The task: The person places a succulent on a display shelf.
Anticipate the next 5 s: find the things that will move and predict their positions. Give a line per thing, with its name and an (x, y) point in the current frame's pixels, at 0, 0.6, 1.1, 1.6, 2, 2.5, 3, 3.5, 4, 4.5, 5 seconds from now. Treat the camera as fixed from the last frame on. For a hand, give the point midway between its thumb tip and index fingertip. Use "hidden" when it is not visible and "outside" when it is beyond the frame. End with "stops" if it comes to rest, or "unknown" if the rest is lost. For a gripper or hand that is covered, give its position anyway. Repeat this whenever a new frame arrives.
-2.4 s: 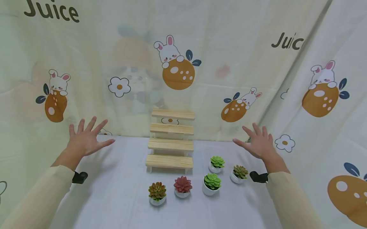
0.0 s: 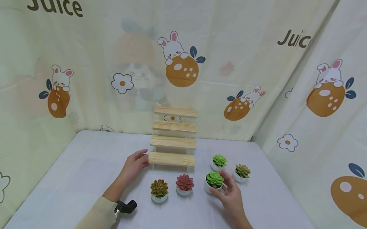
green succulent in tall white pot: (214, 183) (214, 183) (214, 183) (214, 182) (213, 182) (208, 178) (205, 172) (203, 167) (200, 159) (196, 150) (192, 142)
right hand: (221, 176) (219, 177) (218, 178) (217, 178) (216, 177) (213, 173) (210, 168) (208, 163) (205, 156) (202, 147) (197, 139)

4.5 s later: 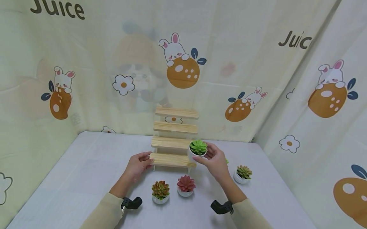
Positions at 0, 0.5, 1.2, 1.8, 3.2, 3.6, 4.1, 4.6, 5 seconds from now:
green succulent in tall white pot: (197, 151) (193, 143) (182, 130) (174, 121) (169, 104) stops
right hand: (203, 148) (198, 140) (188, 129) (180, 121) (176, 102) (175, 102) (175, 103) (181, 106) (190, 111)

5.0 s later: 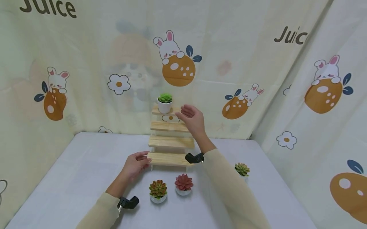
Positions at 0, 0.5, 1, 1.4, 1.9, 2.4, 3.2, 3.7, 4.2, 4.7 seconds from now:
olive-green succulent in round white pot: (241, 172) (241, 172) (241, 172) (241, 172) (241, 172) (241, 172) (240, 172) (240, 172) (239, 170) (237, 165)
right hand: (186, 110) (201, 123) (218, 138) (229, 151) (245, 161) (251, 165) (246, 169) (244, 170) (242, 168) (241, 164)

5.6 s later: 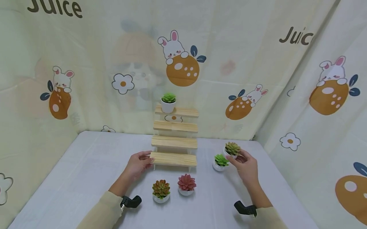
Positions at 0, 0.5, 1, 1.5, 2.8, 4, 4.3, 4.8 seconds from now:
olive-green succulent in round white pot: (231, 151) (220, 144) (211, 138) (206, 130) (193, 110) (189, 105) stops
right hand: (235, 151) (225, 144) (216, 138) (210, 129) (198, 110) (194, 106) stops

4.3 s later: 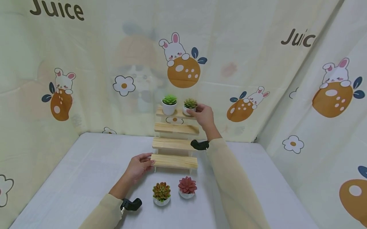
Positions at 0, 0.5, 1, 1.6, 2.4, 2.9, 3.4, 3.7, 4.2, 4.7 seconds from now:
right hand: (195, 108) (197, 108) (205, 114) (213, 127) (229, 146) (233, 159) (230, 163) (229, 162) (227, 162) (225, 163)

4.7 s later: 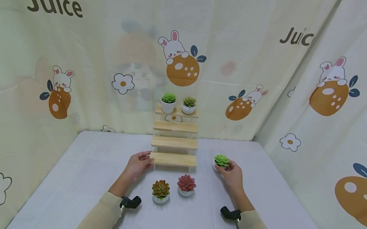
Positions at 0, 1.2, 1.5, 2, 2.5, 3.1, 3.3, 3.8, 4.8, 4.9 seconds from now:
bright green succulent in round white pot: (221, 163) (217, 161) (214, 158) (209, 153) (202, 147) (193, 142) (192, 140) (186, 135) (173, 123) (172, 122)
right hand: (224, 161) (221, 158) (218, 156) (213, 151) (206, 146) (198, 141) (197, 139) (191, 134) (178, 123) (178, 122)

